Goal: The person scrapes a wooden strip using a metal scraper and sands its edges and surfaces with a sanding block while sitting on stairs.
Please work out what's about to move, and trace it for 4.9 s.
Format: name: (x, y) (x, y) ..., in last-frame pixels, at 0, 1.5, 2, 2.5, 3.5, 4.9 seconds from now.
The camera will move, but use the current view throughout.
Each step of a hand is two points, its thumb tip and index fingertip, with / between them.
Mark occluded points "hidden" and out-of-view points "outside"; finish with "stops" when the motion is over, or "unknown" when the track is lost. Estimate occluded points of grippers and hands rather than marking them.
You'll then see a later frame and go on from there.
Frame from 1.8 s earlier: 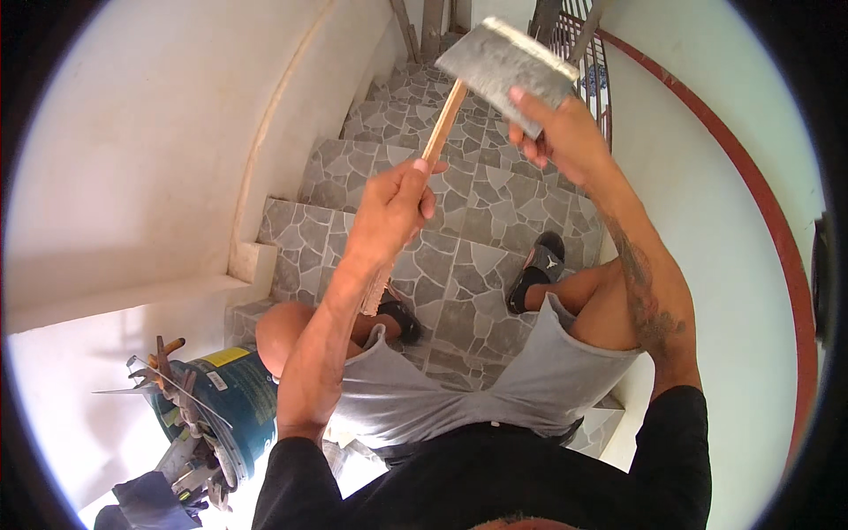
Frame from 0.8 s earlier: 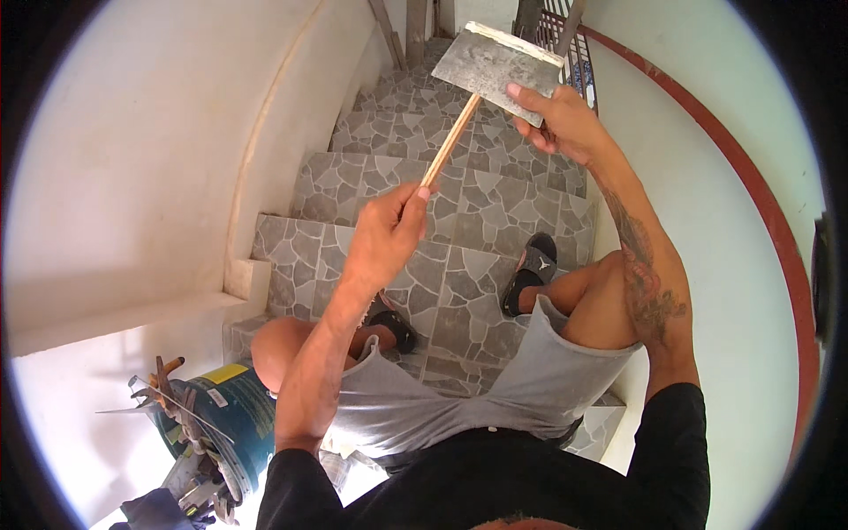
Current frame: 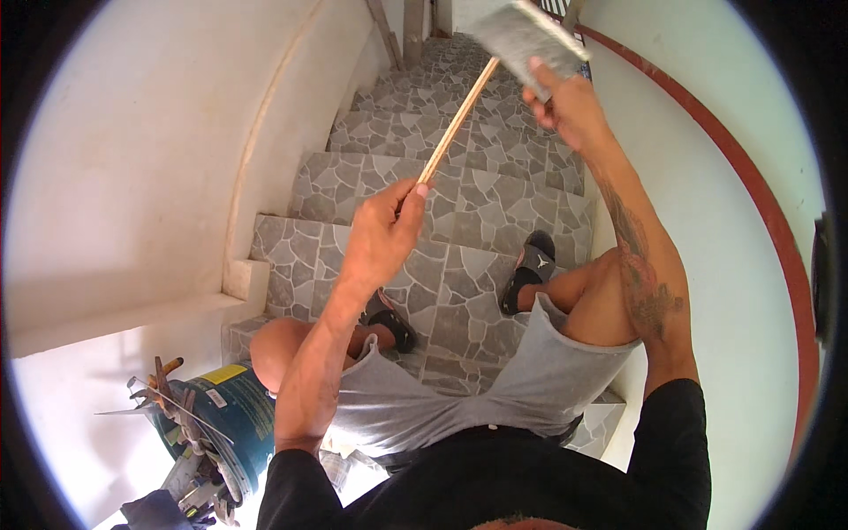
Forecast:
thin wooden strip: (428, 174) (423, 170) (409, 171) (408, 178) (406, 175) (400, 167)
metal scraper with white grip edge: (530, 45) (494, 73) (470, 84) (472, 78) (442, 108) (476, 72)
left hand: (422, 188)/(432, 189) (421, 183)/(432, 189) (408, 173)/(426, 181) (399, 168)/(434, 175) (399, 192)/(421, 173) (410, 168)/(406, 167)
right hand: (528, 64)/(523, 88) (499, 92)/(504, 124) (470, 114)/(476, 146) (476, 100)/(476, 130) (460, 129)/(475, 162) (477, 109)/(489, 145)

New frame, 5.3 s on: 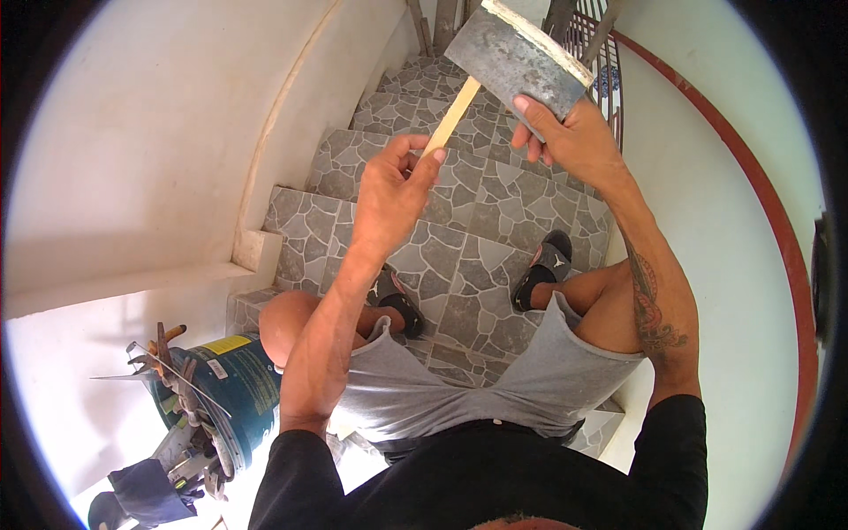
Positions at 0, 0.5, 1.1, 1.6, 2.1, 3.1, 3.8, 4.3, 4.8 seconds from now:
thin wooden strip: (429, 152) (436, 156) (432, 161) (432, 169) (448, 158) (443, 162) (437, 153) (434, 148) (436, 171)
metal scraper with white grip edge: (518, 64) (495, 97) (479, 94) (476, 116) (536, 54) (515, 72) (521, 54) (474, 94) (453, 129)
left hand: (442, 153)/(436, 152) (444, 162)/(449, 156) (438, 159)/(451, 158) (444, 161)/(456, 153) (450, 152)/(466, 148) (453, 172)/(448, 149) (442, 158)/(445, 154) (440, 164)/(447, 161) (425, 166)/(445, 170)
right hand: (516, 100)/(520, 133) (510, 129)/(514, 150) (499, 119)/(501, 149) (500, 124)/(503, 154) (543, 73)/(532, 102) (530, 84)/(525, 113) (528, 71)/(516, 98) (489, 131)/(494, 161) (514, 137)/(479, 87)

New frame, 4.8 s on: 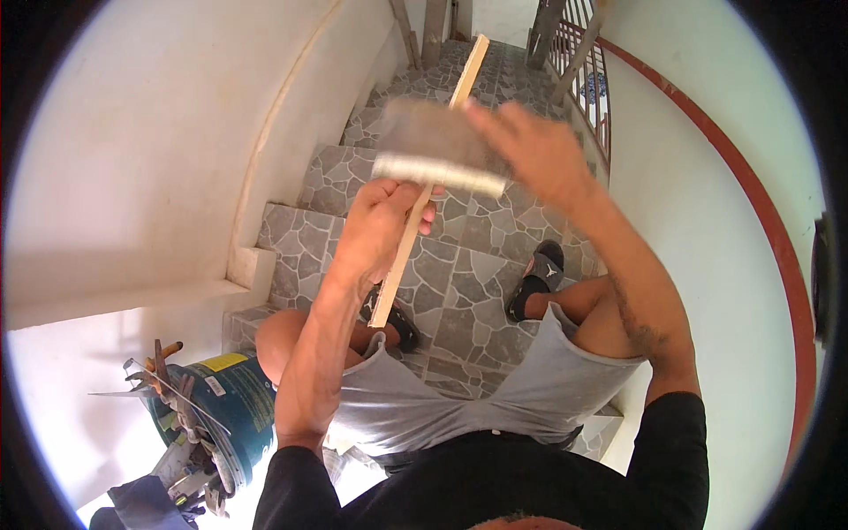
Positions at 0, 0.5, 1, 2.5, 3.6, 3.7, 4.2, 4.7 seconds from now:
thin wooden strip: (428, 188) (425, 181) (431, 171) (430, 187) (420, 185) (426, 184) (425, 192) (391, 135)
metal scraper with white grip edge: (444, 146) (449, 126) (506, 66) (467, 125) (458, 141) (489, 109) (474, 109) (474, 123)
left hand: (418, 183)/(437, 187) (414, 180)/(434, 173) (422, 179)/(430, 167) (431, 195)/(433, 172) (426, 195)/(426, 180) (433, 190)/(433, 176) (435, 198)/(433, 184) (408, 142)/(413, 139)
right hand: (504, 152)/(469, 104) (513, 133)/(476, 94) (552, 102)/(539, 62) (528, 135)/(505, 107) (521, 149)/(483, 116) (534, 129)/(502, 92) (525, 137)/(523, 119) (465, 150)/(449, 177)

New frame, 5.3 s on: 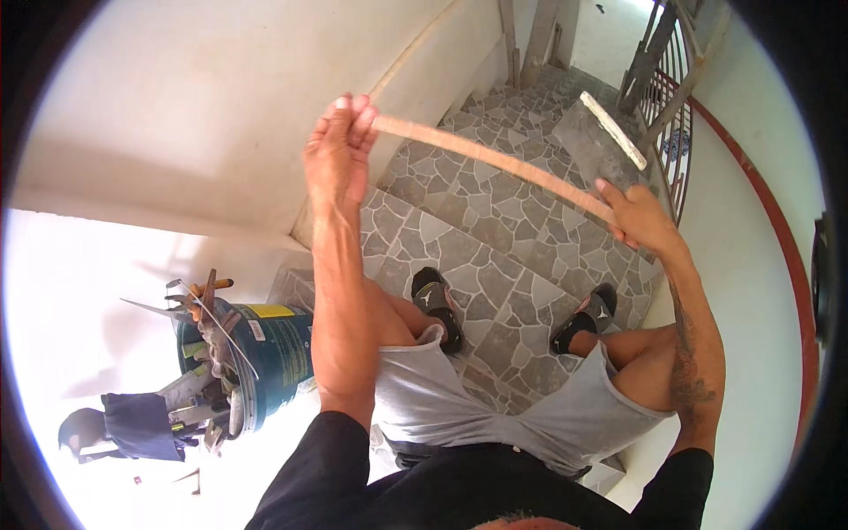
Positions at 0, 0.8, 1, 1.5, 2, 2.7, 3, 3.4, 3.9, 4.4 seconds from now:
thin wooden strip: (497, 159) (520, 156) (524, 153) (521, 149) (529, 150) (537, 163) (537, 165) (537, 160) (534, 153) (530, 143)
metal scraper with white grip edge: (599, 143) (621, 127) (627, 124) (622, 127) (627, 134) (631, 136) (628, 136) (630, 136) (638, 119) (638, 114)
left hand: (344, 104)/(351, 97) (420, 108)/(423, 108) (424, 110)/(421, 107) (435, 108)/(428, 104) (433, 123)/(438, 111) (437, 129)/(444, 129) (439, 124)/(443, 135) (423, 112)/(441, 124) (429, 121)/(437, 121) (408, 106)/(426, 108)
right hand: (597, 178)/(615, 226) (619, 168)/(615, 190) (623, 165)/(623, 182) (619, 166)/(631, 209) (628, 169)/(622, 193) (634, 172)/(631, 196) (633, 174)/(629, 197) (631, 174)/(631, 198) (635, 157)/(643, 186) (632, 153)/(651, 182)

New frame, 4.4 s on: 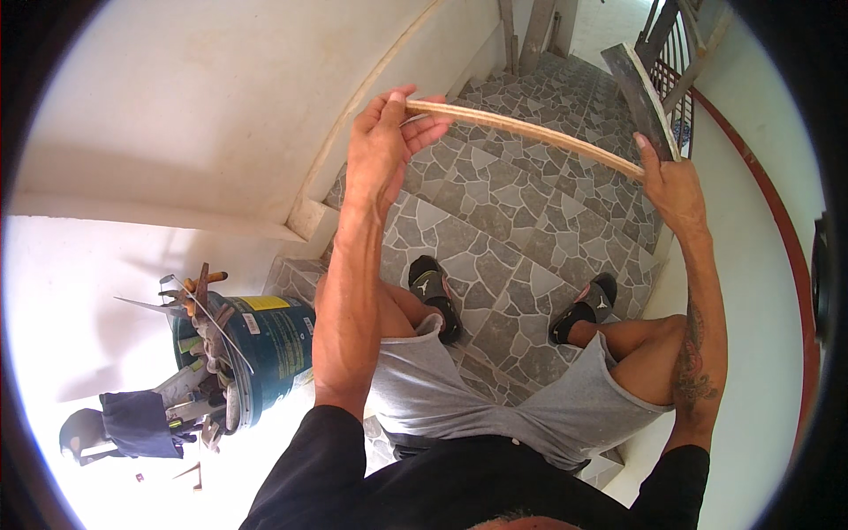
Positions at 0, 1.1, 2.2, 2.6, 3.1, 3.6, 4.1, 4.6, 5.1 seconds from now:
thin wooden strip: (530, 130) (516, 121) (523, 139) (518, 142) (519, 137) (512, 125) (522, 120) (511, 102) (504, 111)
metal scraper with white grip edge: (641, 102) (625, 104) (589, 155) (587, 146) (585, 144) (576, 149) (578, 146) (586, 132) (589, 117)
left hand: (402, 91)/(421, 93) (381, 83)/(393, 92) (369, 72)/(390, 69) (365, 77)/(366, 79) (430, 86)/(434, 90) (538, 149)/(538, 147) (573, 189)/(568, 174) (547, 152)/(556, 179) (553, 175)/(546, 183)
right hand: (636, 142)/(654, 172) (625, 143)/(627, 151) (598, 188)/(595, 221) (594, 179)/(588, 213) (589, 179)/(583, 210) (570, 181)/(560, 214) (566, 172)/(563, 208) (569, 162)/(562, 204) (572, 156)/(572, 202)

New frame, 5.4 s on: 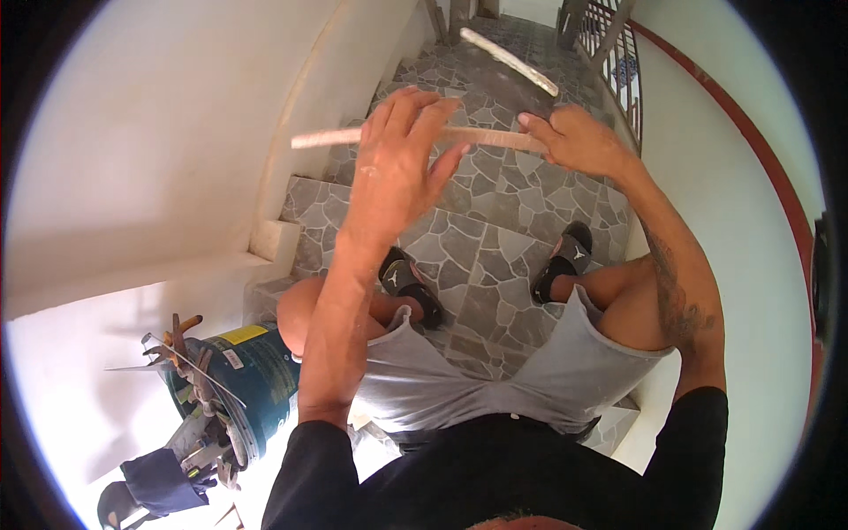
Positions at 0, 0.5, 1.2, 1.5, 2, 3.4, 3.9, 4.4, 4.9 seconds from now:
thin wooden strip: (437, 135) (455, 157) (457, 148) (468, 151) (468, 149) (477, 150) (468, 153) (456, 155) (455, 152)
metal scraper with white grip edge: (507, 77) (604, 40) (460, 146) (496, 85) (518, 64) (544, 50) (515, 71) (497, 92) (525, 63)
left hand: (458, 126)/(452, 107) (469, 160)/(468, 169) (448, 159)/(467, 155) (459, 145)/(479, 128) (463, 145)/(479, 128) (473, 149)/(485, 140) (470, 147)/(478, 140) (458, 143)/(471, 139) (461, 137)/(480, 134)
right hand: (519, 115)/(552, 154) (586, 68)/(580, 51) (522, 151)/(510, 115) (558, 106)/(558, 87) (571, 102)/(572, 82) (560, 66)/(544, 98) (537, 86)/(530, 123) (527, 99)/(522, 135) (528, 87)/(517, 127)

